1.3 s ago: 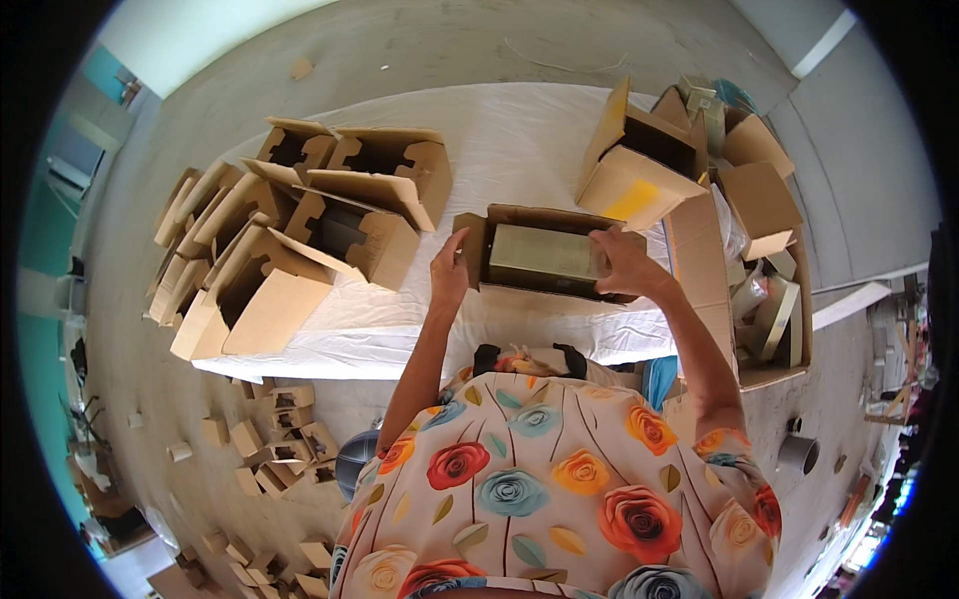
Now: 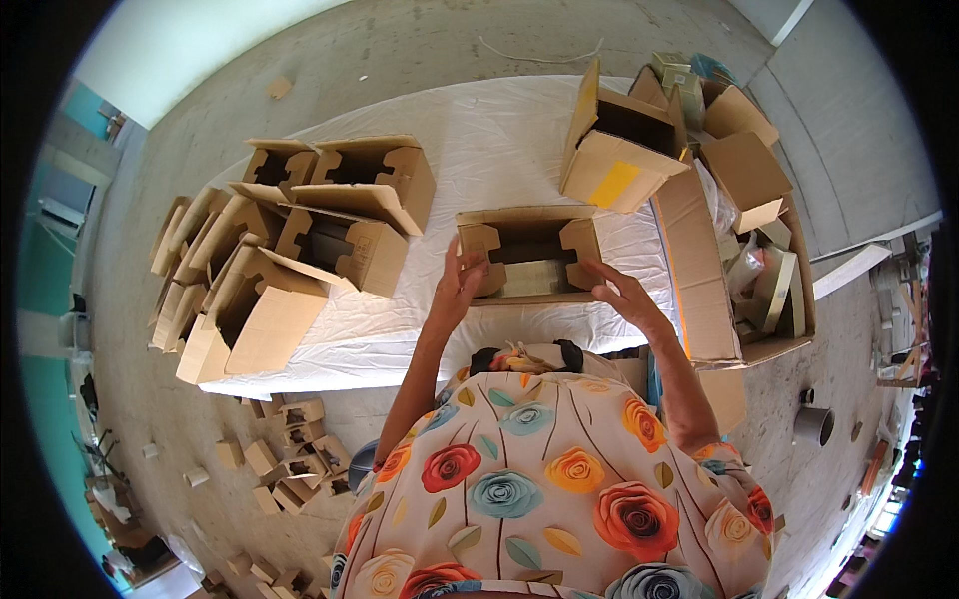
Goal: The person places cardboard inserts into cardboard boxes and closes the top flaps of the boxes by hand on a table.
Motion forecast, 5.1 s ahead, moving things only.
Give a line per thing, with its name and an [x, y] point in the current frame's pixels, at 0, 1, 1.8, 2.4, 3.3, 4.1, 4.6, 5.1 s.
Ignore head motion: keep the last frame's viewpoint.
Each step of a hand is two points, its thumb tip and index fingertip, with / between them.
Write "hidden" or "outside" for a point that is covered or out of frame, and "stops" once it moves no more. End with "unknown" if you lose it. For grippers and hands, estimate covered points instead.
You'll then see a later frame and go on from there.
narrow brown cardboard box: [529, 259] [492, 292] [348, 332] [359, 322] [351, 323] stops
long olive-green box insert: [532, 277] hidden [365, 324] [367, 319] hidden hidden hidden hidden
cardboard box with yellow tape: [622, 150] [622, 150] [622, 150] [617, 146] [580, 222] [573, 215] [572, 217] [558, 218]
olive-green box insert with label: [773, 289] [773, 289] [773, 289] [773, 289] [773, 289] [776, 278] [802, 257] [611, 182]
left hand: [477, 274]/[461, 239] [451, 312]/[439, 296] [315, 341]/[289, 340] [306, 345]/[312, 360] [560, 240]/[559, 205] [532, 206]/[542, 160] [536, 162]/[531, 154] [501, 162]/[485, 165]
right hand: [591, 299]/[592, 261] [553, 309]/[554, 272] [411, 348]/[406, 294] [634, 166]/[633, 153] [605, 280]/[622, 254] [761, 298]/[790, 284] [780, 265]/[800, 264] [643, 227]/[670, 185]

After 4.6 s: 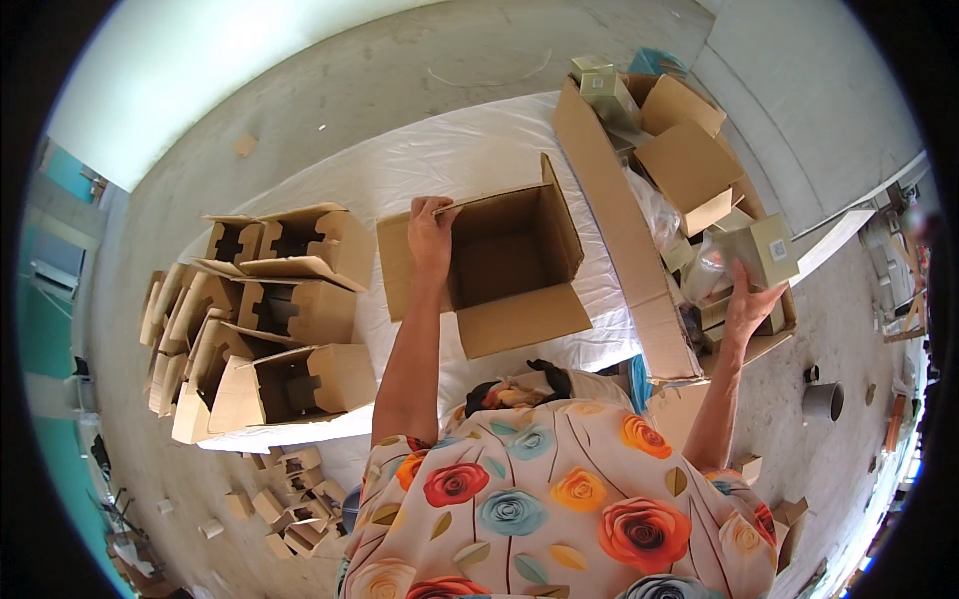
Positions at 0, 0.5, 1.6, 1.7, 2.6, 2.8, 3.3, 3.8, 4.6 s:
cardboard box with yellow tape: [499, 255] [486, 258] [477, 260] [475, 261] [475, 264] [475, 263] [482, 261] [496, 259] [518, 264]
olive-green box insert with label: [754, 255] [453, 242] [453, 242] [453, 242] [453, 242] [453, 242] [467, 244] [492, 234] hidden
left hand: [451, 207]/[444, 199] [415, 214]/[403, 219] [380, 249]/[357, 236] [372, 260]/[347, 248] [439, 317]/[411, 283] [440, 317]/[411, 284] [431, 306]/[416, 286] [439, 301]/[433, 268] [454, 245]/[444, 235]
right hand: [735, 264]/[761, 258] [551, 261]/[567, 211] [529, 272]/[530, 256] [528, 273]/[529, 254] [510, 264]/[515, 194] [510, 265]/[504, 207] [503, 268]/[505, 260] [517, 261]/[528, 184] [584, 224]/[573, 213]

